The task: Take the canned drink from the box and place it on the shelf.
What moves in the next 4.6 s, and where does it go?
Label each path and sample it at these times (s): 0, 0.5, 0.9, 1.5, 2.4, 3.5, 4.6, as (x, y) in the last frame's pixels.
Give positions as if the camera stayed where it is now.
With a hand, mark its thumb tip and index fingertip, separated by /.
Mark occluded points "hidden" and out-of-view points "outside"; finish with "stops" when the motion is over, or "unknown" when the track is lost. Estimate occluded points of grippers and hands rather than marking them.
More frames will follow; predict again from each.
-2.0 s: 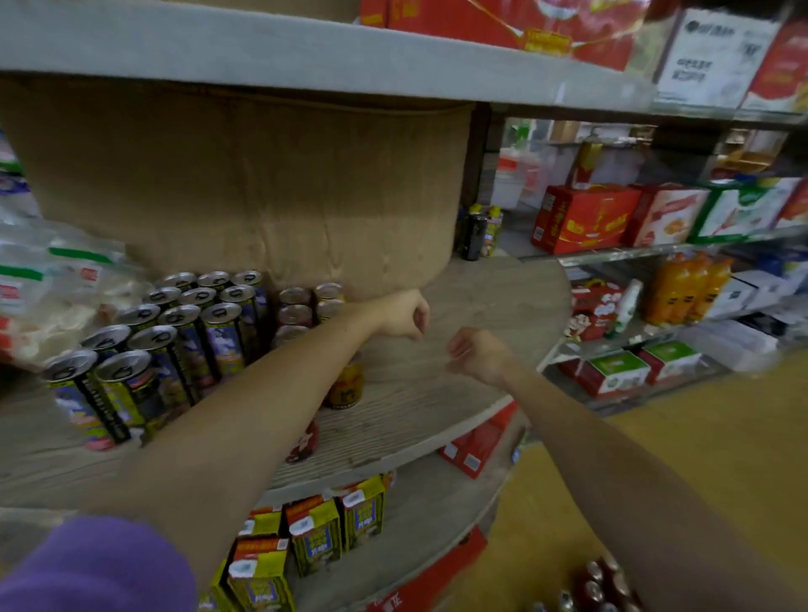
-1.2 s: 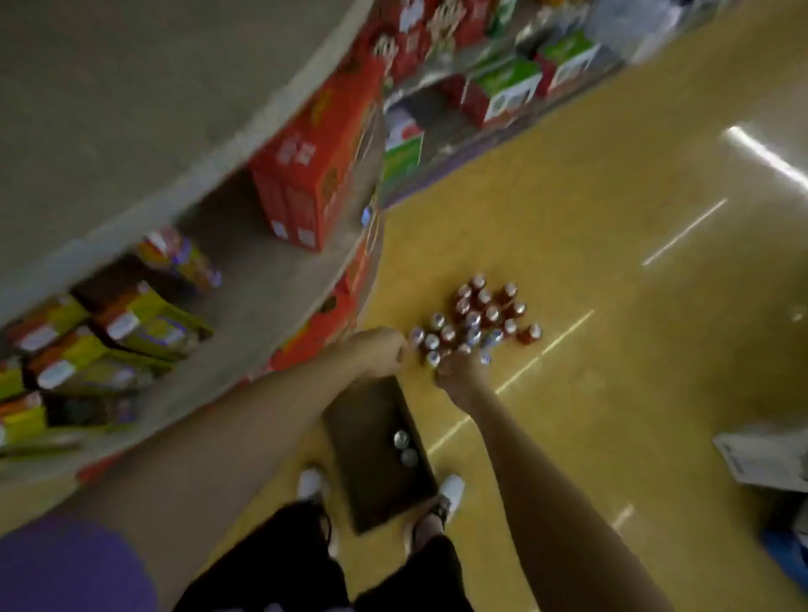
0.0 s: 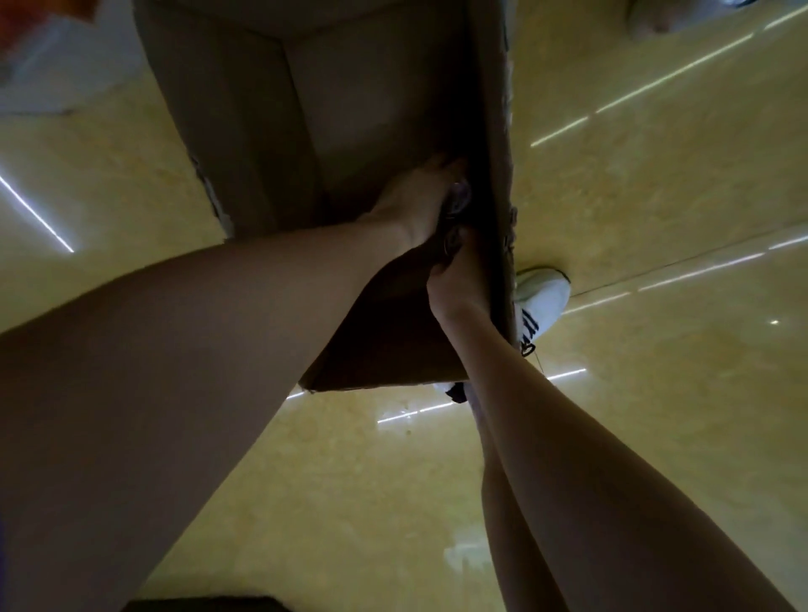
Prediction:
short red cartoon can: (456, 199) (333, 194) hidden hidden hidden hidden hidden
left hand: (446, 200)/(462, 161) (379, 267)/(323, 177) unknown
right hand: (451, 260)/(465, 222) (360, 272)/(391, 210) unknown

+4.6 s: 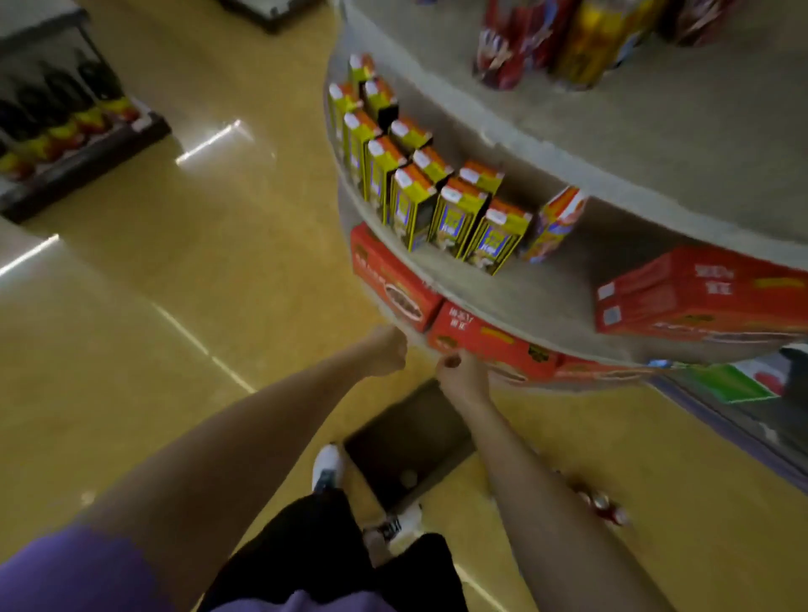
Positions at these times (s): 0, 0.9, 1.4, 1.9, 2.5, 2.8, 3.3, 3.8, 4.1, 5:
short red and blue cartoon can: (409, 480) (402, 473) (400, 473) (442, 418) (603, 278) (694, 184) (733, 58) (695, 30) (701, 19) outside
left hand: (398, 361)/(401, 361) (389, 467)/(395, 462) (383, 467)/(389, 461) (430, 436)/(435, 406) (586, 323)/(595, 249) (671, 254)/(692, 154) (748, 66)/(770, 32) (705, 26)/outside outside outside
right hand: (440, 364)/(438, 364) (401, 470)/(412, 463) (396, 475)/(410, 465) (436, 416)/(451, 408) (648, 234)/(644, 245) (652, 269)/(684, 230) (681, 120)/(726, 84) (668, 66)/(711, 52) (670, 51)/(718, 41) outside

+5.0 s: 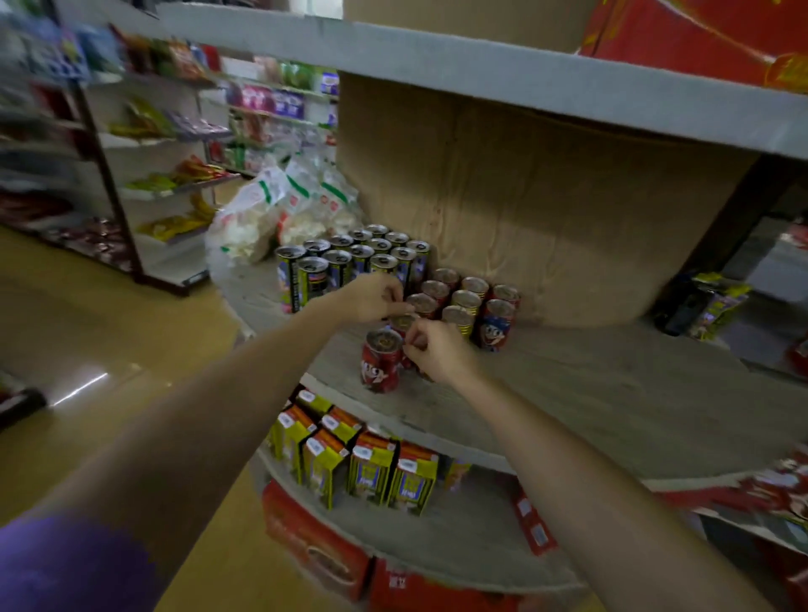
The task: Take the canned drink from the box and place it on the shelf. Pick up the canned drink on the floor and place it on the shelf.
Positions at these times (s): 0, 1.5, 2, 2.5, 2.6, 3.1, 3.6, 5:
short red cartoon can: (381, 361) (495, 348) stops
left hand: (413, 309)/(399, 308) (523, 347)/(492, 320) (504, 348)/(484, 313) (526, 355)/(520, 349) (546, 385)/(544, 378) (548, 582)/(562, 603) outside outside
right hand: (408, 345)/(408, 344) (485, 362)/(509, 351) (479, 357)/(500, 349) (539, 385)/(547, 378) (556, 409)/(565, 399) outside outside outside

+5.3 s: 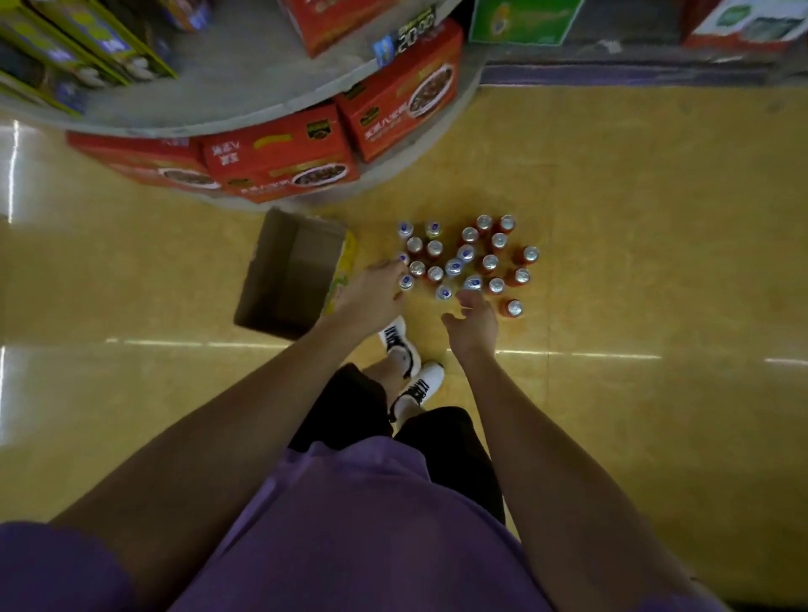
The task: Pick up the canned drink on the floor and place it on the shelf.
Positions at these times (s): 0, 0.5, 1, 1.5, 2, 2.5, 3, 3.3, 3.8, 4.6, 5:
tall red herbal tea can: (434, 275) (434, 275) (434, 275) (434, 275) (431, 277) (428, 258) (422, 153) (406, 28) outside outside outside
left hand: (401, 293)/(404, 273) (401, 266)/(404, 252) (415, 276)/(413, 266) (420, 279)/(415, 269) (416, 285)/(409, 275) (415, 282)/(411, 262) (436, 184)/(411, 160) (437, 93)/(388, 29) outside outside outside
right hand: (444, 318)/(456, 297) (431, 274)/(436, 258) (442, 274)/(445, 265) (435, 278)/(433, 270) (431, 277)/(430, 267) (427, 268)/(430, 249) (417, 163)/(417, 136) outside outside outside outside

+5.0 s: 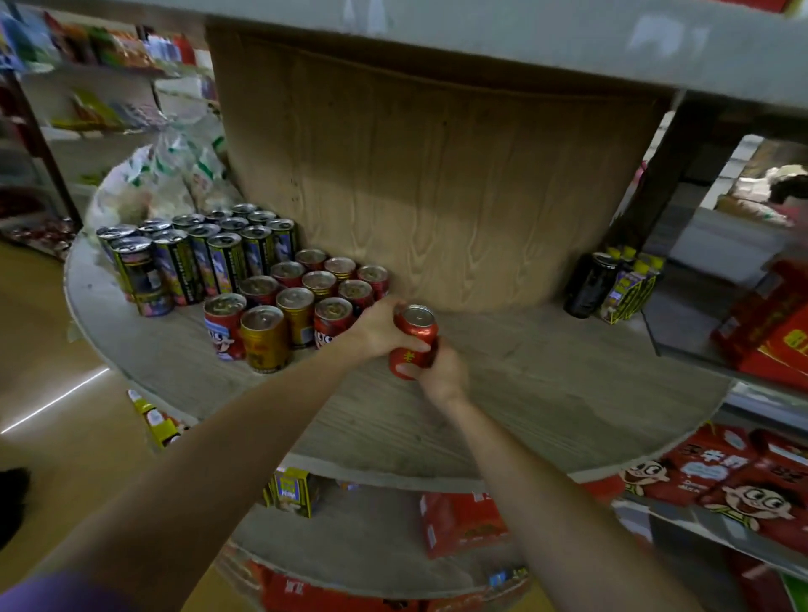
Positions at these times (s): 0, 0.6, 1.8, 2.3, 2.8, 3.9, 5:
tall red herbal tea can: (413, 341) (409, 297) (404, 284) stops
left hand: (429, 353)/(411, 314) (402, 292)/(417, 273) (479, 310)/(486, 307) (668, 521)/(683, 528) outside outside outside
right hand: (397, 365)/(421, 345) (399, 317)/(419, 302) (509, 365)/(515, 356) (702, 568)/(713, 561) outside outside outside

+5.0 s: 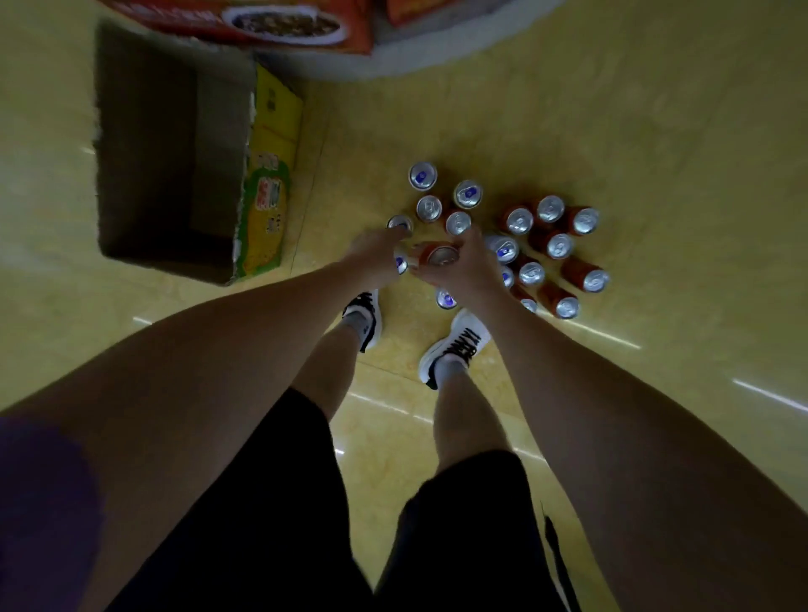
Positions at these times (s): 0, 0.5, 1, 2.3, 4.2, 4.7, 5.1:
tall red herbal tea can: (437, 256) (611, 73) hidden hidden hidden hidden hidden

